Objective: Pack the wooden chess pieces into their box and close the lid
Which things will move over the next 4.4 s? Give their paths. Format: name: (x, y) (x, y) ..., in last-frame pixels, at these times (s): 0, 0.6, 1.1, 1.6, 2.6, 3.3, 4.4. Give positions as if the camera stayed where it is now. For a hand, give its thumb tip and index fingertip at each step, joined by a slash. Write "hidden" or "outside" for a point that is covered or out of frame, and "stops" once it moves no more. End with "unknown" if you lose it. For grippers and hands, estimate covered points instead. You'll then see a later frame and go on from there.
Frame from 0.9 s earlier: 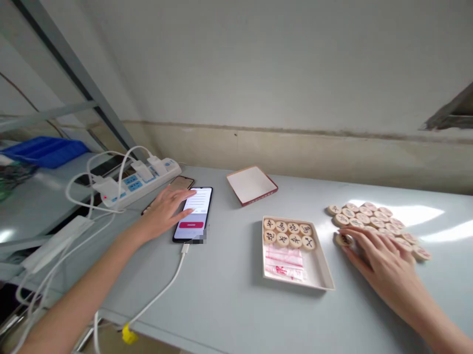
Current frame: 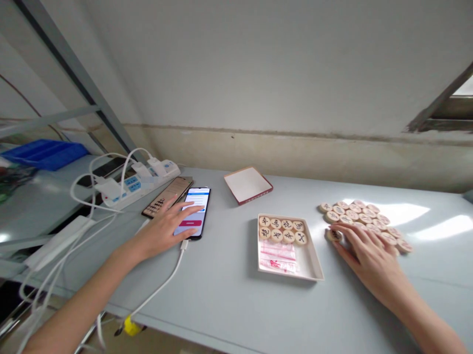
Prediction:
round wooden chess piece, black character: (333, 235) (337, 233) (271, 247) (277, 226) stops
round wooden chess piece, black character: hidden hidden hidden hidden (355, 268) (286, 229) (288, 228)
left hand: (195, 231)/(203, 209) (195, 220)/(199, 212) (259, 240)/(253, 246) (260, 235)/(257, 241) (279, 221)/(263, 224) (278, 221)/(266, 223) (277, 217)/(266, 223)
right hand: (337, 242)/(332, 228) (338, 238)/(335, 226) (273, 254)/(266, 244) (335, 242)/(330, 239) (349, 266)/(348, 259) (289, 229)/(292, 228) (350, 243)/(352, 242)

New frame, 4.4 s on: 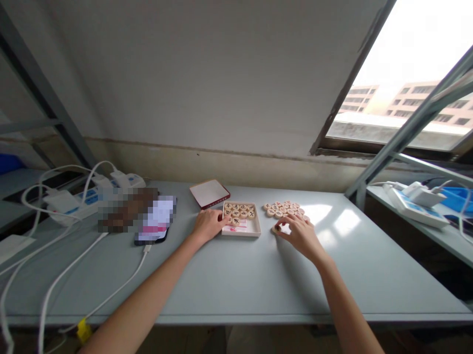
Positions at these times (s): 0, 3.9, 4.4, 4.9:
round wooden chess piece, black character: (276, 229) (244, 221) stops
round wooden chess piece, black character: hidden (270, 206) (260, 210) (241, 222)
left hand: (230, 215)/(223, 222) (254, 274)/(259, 271) (225, 199)/(224, 199) (225, 208)/(222, 215)
right hand: (276, 227)/(278, 227) (270, 206)/(268, 203) (261, 212)/(259, 206) (244, 226)/(237, 223)

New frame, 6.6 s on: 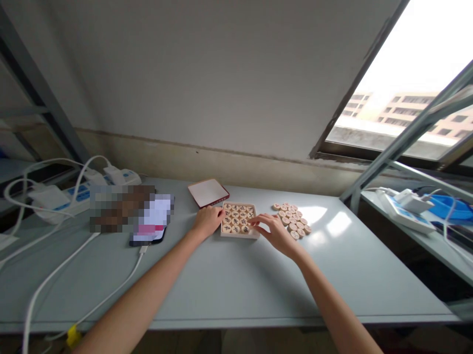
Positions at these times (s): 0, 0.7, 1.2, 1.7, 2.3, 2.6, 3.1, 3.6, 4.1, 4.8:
round wooden chess piece, black character: hidden (274, 231) (252, 229) (254, 233) stops
round wooden chess piece, red character: hidden hidden hidden hidden (242, 206) (229, 208) stops
round wooden chess piece, red character: hidden hidden hidden hidden hidden hidden (278, 213) (239, 208) stops
left hand: (224, 210)/(221, 216) (224, 210)/(220, 217) (223, 210)/(220, 217) (222, 204)/(220, 206) (227, 206)/(226, 202) stops
right hand: (254, 225)/(250, 223) (273, 233)/(274, 228) (253, 228)/(251, 228) (275, 208)/(269, 206) (243, 208)/(240, 204) (252, 205)/(248, 194) (275, 212)/(273, 213) (240, 208)/(237, 202) (266, 202)/(264, 197) (279, 206)/(276, 206)

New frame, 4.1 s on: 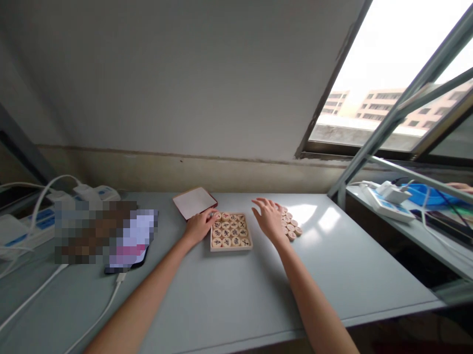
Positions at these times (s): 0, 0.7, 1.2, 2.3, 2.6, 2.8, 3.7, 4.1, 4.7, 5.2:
round wooden chess piece, red character: hidden (269, 212) (269, 213) (235, 217) stops
round wooden chess piece, red character: hidden hidden hidden hidden (276, 211) (276, 213) (250, 212) (243, 217) stops
left hand: (217, 214)/(218, 213) (214, 213)/(216, 213) (214, 212)/(217, 213) (211, 212)/(215, 210) (213, 217)/(210, 224) (213, 220)/(211, 226) (216, 222)/(214, 231) stops
right hand: (255, 208)/(253, 202) (268, 210)/(266, 211) (270, 210)/(268, 211) (264, 210)/(261, 203) (277, 212)/(273, 211) (277, 216)/(274, 210) (251, 213)/(248, 210) (244, 218)/(240, 213) (265, 207)/(269, 196) (266, 218)/(260, 209)

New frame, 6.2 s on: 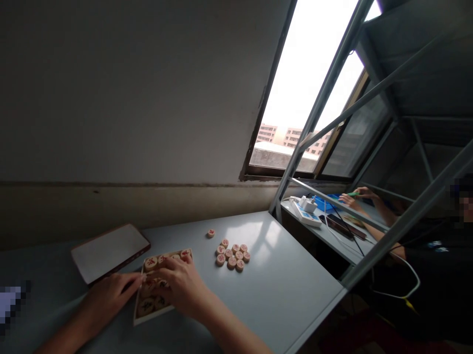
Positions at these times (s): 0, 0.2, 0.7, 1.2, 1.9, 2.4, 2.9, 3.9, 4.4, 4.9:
round wooden chess piece, red character: (211, 233) (211, 233) (211, 233) (206, 238) (164, 272) (158, 273) stops
round wooden chess piece, red character: hidden hidden hidden hidden hidden hidden (213, 259) (171, 269) stops
round wooden chess piece, red character: hidden hidden hidden hidden (214, 251) (214, 251) (216, 250) (219, 248) (182, 265) (183, 265)
left hand: (144, 276)/(144, 285) (148, 277)/(143, 291) (147, 272)/(141, 289) (149, 272)/(137, 294) (150, 272)/(136, 294) (150, 271)/(139, 291) (144, 271)/(140, 286) (143, 274)/(139, 290) (141, 280)/(131, 304) (139, 283)/(127, 305)
right hand: (151, 292)/(145, 281) (173, 261)/(169, 258) (212, 249)/(211, 243) (207, 239)/(203, 237) (166, 276)/(161, 271) (178, 264)/(171, 257) (211, 261)/(210, 261) (219, 243)/(217, 247) (181, 267)/(178, 266) (184, 268)/(183, 266)

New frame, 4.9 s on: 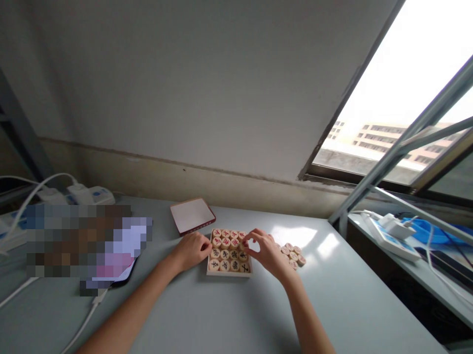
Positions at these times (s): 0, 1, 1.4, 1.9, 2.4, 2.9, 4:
round wooden chess piece, red character: hidden hidden (281, 254) (283, 256) (230, 252) stops
left hand: (211, 244)/(203, 257) (215, 241)/(205, 256) (222, 249)/(206, 258) (221, 247)/(207, 258) (222, 246)/(207, 257) (221, 251)/(203, 264) (225, 256)/(206, 261)
right hand: (244, 246)/(243, 243) (225, 255)/(220, 245) (279, 254)/(275, 244) (281, 260)/(277, 256) (229, 253)/(224, 250) (278, 257)/(277, 246) (287, 264)/(287, 258)

